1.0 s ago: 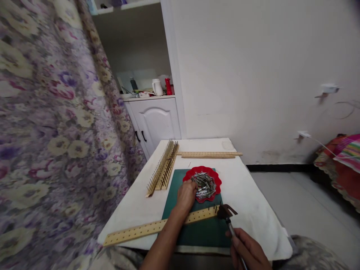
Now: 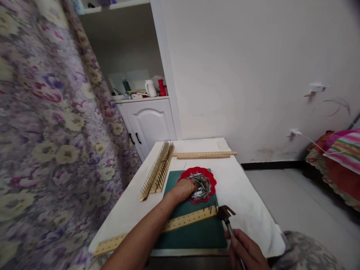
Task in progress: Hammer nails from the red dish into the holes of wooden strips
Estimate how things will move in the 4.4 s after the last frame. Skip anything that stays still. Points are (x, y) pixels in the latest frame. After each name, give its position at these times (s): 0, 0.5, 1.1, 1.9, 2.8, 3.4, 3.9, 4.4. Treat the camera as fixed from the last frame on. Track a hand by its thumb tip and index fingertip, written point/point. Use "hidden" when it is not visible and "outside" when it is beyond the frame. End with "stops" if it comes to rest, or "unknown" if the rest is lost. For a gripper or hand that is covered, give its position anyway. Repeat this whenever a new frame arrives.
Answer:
claw hammer: (229, 227) (230, 228) (228, 234) (226, 233) (215, 223) (219, 225) (223, 227) (225, 227)
left hand: (193, 191)/(194, 194) (194, 188)/(197, 189) (202, 209)/(202, 211) (204, 213)/(206, 215) (204, 214)/(206, 218) (202, 215)/(205, 216) (184, 185)/(186, 188) (186, 185)/(188, 187)
right hand: (231, 235)/(227, 244) (232, 235)/(228, 239) (229, 241)/(227, 246) (227, 239)/(224, 246) (214, 226)/(212, 231) (218, 230)/(216, 234) (223, 235)/(219, 241) (225, 234)/(223, 243)

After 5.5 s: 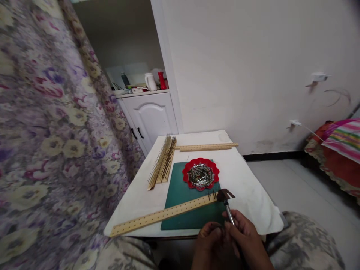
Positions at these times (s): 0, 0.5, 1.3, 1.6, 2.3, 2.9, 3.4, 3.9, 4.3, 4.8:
claw hammer: (229, 212) (227, 213) (226, 212) (218, 207) (211, 204) (219, 211) (220, 211) (220, 212) (221, 212) (224, 211)
metal nail: (220, 228) (205, 210) (202, 196) (203, 195) (202, 197) hidden hidden hidden hidden hidden
left hand: (220, 229)/(219, 228) (208, 212)/(207, 217) (202, 196)/(204, 199) (202, 196)/(204, 198) (201, 197)/(203, 203) (193, 188)/(196, 188) unknown
right hand: (224, 220)/(225, 218) (223, 220)/(223, 220) (222, 218)/(222, 218) (216, 210)/(216, 216) (208, 203)/(209, 212) (219, 216)/(218, 221) unknown

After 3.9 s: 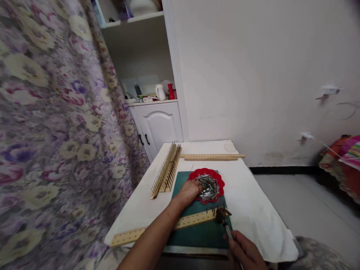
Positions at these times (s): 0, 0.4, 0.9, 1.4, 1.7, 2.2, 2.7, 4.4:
claw hammer: (226, 230) (227, 230) (230, 229) (231, 230) (232, 230) (231, 229) (217, 223) (229, 228)
metal nail: hidden hidden hidden (210, 229) (207, 213) (208, 212) (207, 215) hidden
left hand: (199, 190)/(200, 194) (195, 195)/(198, 197) (222, 252)/(224, 259) (211, 231)/(213, 234) (207, 213)/(208, 215) (207, 214)/(209, 216) (206, 215)/(210, 217) (198, 185)/(199, 188)

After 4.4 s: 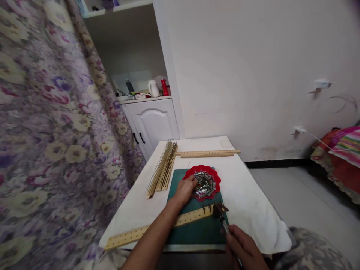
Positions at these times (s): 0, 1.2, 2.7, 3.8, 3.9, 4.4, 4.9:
claw hammer: (225, 225) (227, 228) (212, 221) (238, 209) (238, 201) (237, 190) (239, 189)
wooden strip with holes: (177, 222) (177, 222) (177, 222) (166, 226) (169, 224) (179, 221) (179, 221)
metal nail: hidden (218, 244) (200, 209) (200, 210) (200, 210) hidden hidden
left hand: (195, 183)/(195, 186) (218, 246)/(216, 247) (198, 210)/(201, 213) (193, 222)/(194, 213) (195, 220)/(197, 212) (196, 196)/(201, 194) unknown
right hand: (225, 232)/(224, 240) (221, 239)/(223, 235) (207, 222)/(204, 221) (236, 210)/(230, 207) (235, 200)/(230, 198) (236, 190)/(231, 189) (237, 190)/(232, 190)

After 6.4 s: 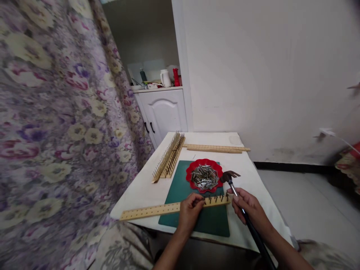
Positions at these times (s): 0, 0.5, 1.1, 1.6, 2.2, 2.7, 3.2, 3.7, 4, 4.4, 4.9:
claw hammer: (236, 194) (233, 197) (220, 209) (217, 210) (219, 209) (235, 194) (234, 193) (233, 197) (233, 197) (229, 201) (226, 203)
left hand: (203, 201)/(203, 202) (203, 201)/(203, 203) (204, 202)/(206, 205) (203, 203)/(206, 206) (203, 204)/(206, 206) (197, 192)/(200, 194) (200, 178)/(202, 181) (200, 181)/(201, 184) (198, 181)/(201, 182) (199, 196)/(199, 199) (199, 198)/(200, 200)
right hand: (233, 194)/(229, 192) (231, 197)/(226, 195) (219, 212)/(215, 213) (218, 214)/(214, 214) (219, 213)/(215, 213) (234, 194)/(228, 193) (233, 194)/(227, 193) (232, 196)/(227, 196) (232, 197)/(226, 196) (229, 201)/(223, 201) (225, 204)/(219, 204)

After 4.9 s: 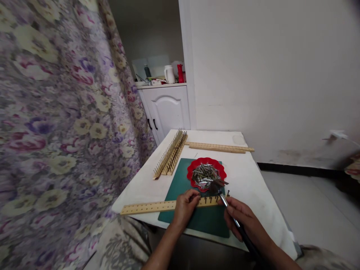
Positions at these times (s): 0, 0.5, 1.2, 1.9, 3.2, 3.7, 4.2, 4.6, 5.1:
claw hammer: (227, 204) (212, 206) (220, 205) (236, 192) (235, 196) (231, 199) (229, 202) (227, 204) (216, 209)
metal nail: hidden hidden hidden hidden (223, 202) (223, 205) (197, 201) (200, 201) (201, 201)
left hand: (199, 197)/(200, 198) (198, 198)/(200, 200) (199, 199)/(200, 200) (205, 173)/(207, 175) (219, 203)/(220, 206) (224, 207)/(222, 205) (195, 202)/(196, 204) (198, 202)/(200, 206) (200, 201)/(200, 206)
right hand: (226, 205)/(220, 204) (210, 206)/(205, 206) (219, 204)/(213, 203) (237, 192)/(230, 192) (230, 198)/(228, 194) (228, 203)/(225, 199) (225, 206)/(223, 202) (224, 208)/(221, 203) (216, 213)/(212, 213)

